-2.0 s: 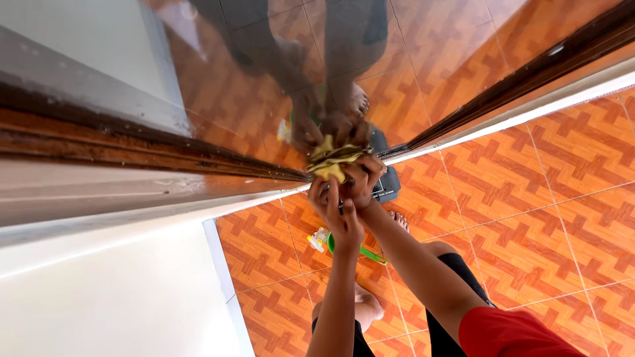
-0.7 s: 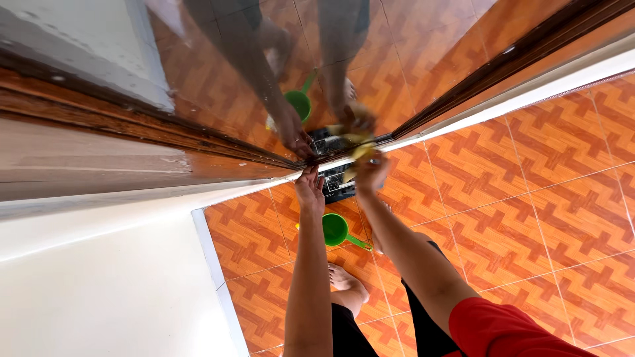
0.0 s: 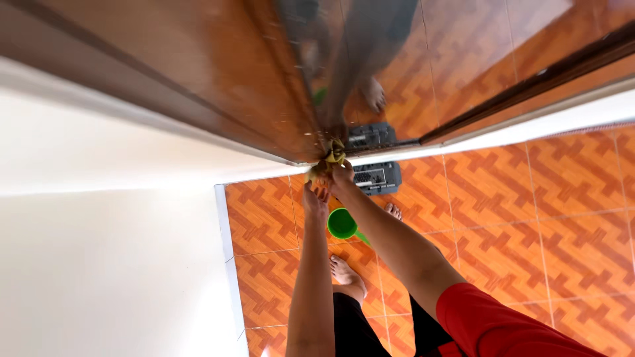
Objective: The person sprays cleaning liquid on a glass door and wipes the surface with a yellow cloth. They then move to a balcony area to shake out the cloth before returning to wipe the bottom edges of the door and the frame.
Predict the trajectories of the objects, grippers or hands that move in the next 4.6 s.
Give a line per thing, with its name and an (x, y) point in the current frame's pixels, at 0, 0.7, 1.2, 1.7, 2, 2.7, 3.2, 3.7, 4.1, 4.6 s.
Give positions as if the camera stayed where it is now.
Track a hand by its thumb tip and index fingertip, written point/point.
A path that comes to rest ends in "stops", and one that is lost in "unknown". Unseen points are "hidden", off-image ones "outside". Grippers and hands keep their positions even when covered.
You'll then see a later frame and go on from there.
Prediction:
yellow cleaning cloth: (327, 164) (326, 164) (298, 122) (253, 30) (297, 143) (345, 163) (341, 162) (397, 145) (428, 118) (396, 150)
left hand: (305, 176)/(309, 176) (312, 165)/(314, 166) (296, 131)/(282, 123) (238, 71)/(189, 36) (292, 154)/(285, 148) (325, 149)/(321, 135) (321, 146)/(329, 138) (367, 132)/(374, 118) (394, 133)/(399, 121) (398, 123)/(411, 109)
right hand: (332, 157)/(336, 152) (321, 162)/(316, 159) (323, 128)/(312, 125) (303, 56)/(270, 59) (320, 142)/(309, 143) (344, 148)/(341, 148) (349, 151)/(342, 152) (415, 113)/(403, 110) (464, 100)/(452, 98) (410, 125)/(397, 120)

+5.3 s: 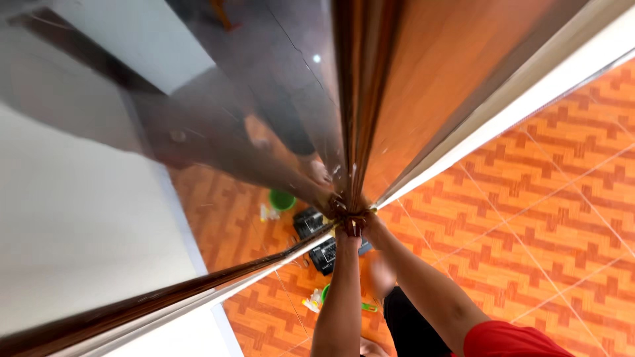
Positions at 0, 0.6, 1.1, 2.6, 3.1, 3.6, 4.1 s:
yellow cleaning cloth: (355, 217) (369, 184) (320, 132) hidden hidden hidden (44, 230)
left hand: (338, 207)/(342, 198) (318, 217)/(326, 199) (301, 207)/(319, 194) unknown
right hand: (359, 193)/(348, 190) (366, 193)/(387, 188) (297, 187)/(315, 171) unknown

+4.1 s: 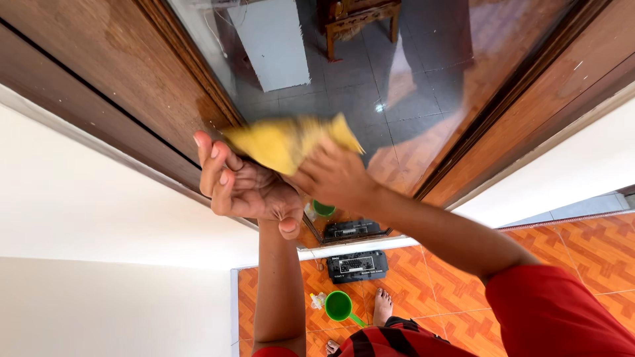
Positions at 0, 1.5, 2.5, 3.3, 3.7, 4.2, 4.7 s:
yellow cleaning cloth: (288, 142) (438, 74) (477, 79) (410, 94) (333, 219) (364, 243) (365, 289)
left hand: (285, 221)/(225, 169) (285, 224)/(261, 160) (300, 124)/(309, 108) (276, 184)/(248, 153) (305, 258)/(304, 248) (341, 290)/(340, 284) (341, 300)/(343, 293)
right hand: (308, 180)/(297, 168) (365, 112)/(368, 68) (401, 111)/(444, 60) (331, 114)/(344, 70) (338, 227)/(332, 217) (370, 252)/(357, 247) (369, 288)/(359, 270)

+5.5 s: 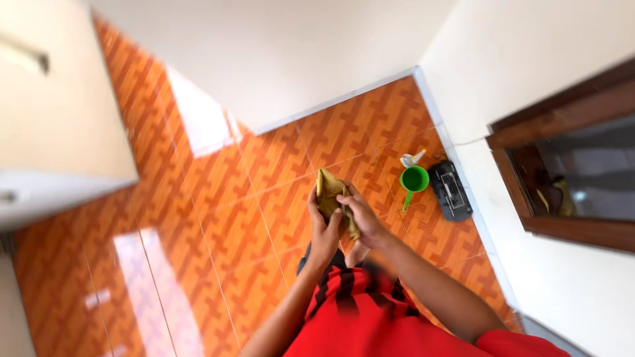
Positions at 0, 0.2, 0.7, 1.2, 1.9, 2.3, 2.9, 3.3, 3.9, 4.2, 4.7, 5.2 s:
yellow cleaning cloth: (333, 198) (287, 217) (161, 233) (35, 173) outside outside outside hidden hidden hidden outside outside
left hand: (337, 211)/(319, 185) (300, 249)/(279, 217) (174, 257)/(154, 234) (20, 181)/(25, 178) outside outside outside outside outside outside outside outside
right hand: (343, 197)/(332, 181) (291, 222)/(276, 216) (158, 210)/(153, 224) (37, 158)/(34, 166) outside outside outside outside outside outside outside outside

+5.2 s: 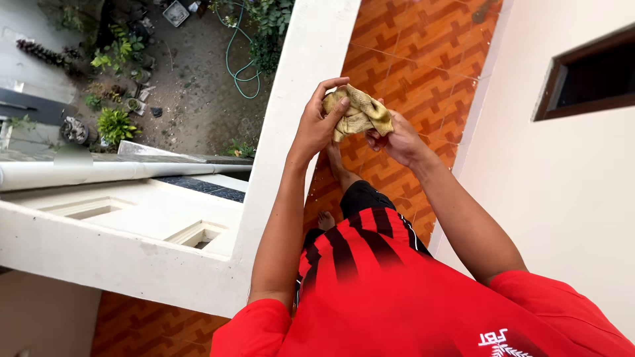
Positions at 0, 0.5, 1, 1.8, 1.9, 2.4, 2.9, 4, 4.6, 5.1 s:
yellow cleaning cloth: (357, 112) (492, 339) outside outside outside outside outside outside outside outside
left hand: (351, 103)/(351, 88) (496, 334)/(508, 326) outside outside outside outside outside outside outside outside
right hand: (381, 106)/(367, 124) (505, 348)/(498, 321) outside outside outside outside outside outside outside outside

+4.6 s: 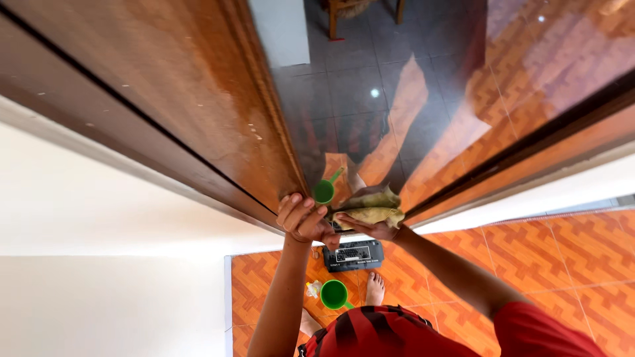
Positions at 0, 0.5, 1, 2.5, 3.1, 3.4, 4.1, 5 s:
yellow cleaning cloth: (370, 216) (478, 80) (486, 74) (411, 159) (566, 69) (505, 70) (383, 189) (433, 179)
left hand: (334, 241)/(323, 206) (328, 234)/(320, 204) (323, 231)/(313, 205) (335, 229)/(327, 206) (328, 227)/(313, 201) (333, 218)/(320, 185) (323, 172)/(336, 162) (308, 179)/(331, 164)
right hand: (352, 222)/(338, 212) (401, 123)/(388, 89) (396, 124)/(395, 91) (362, 167)/(347, 146) (463, 116)/(491, 67) (449, 111)/(442, 71) (363, 199)/(356, 184) (403, 197)/(405, 179)

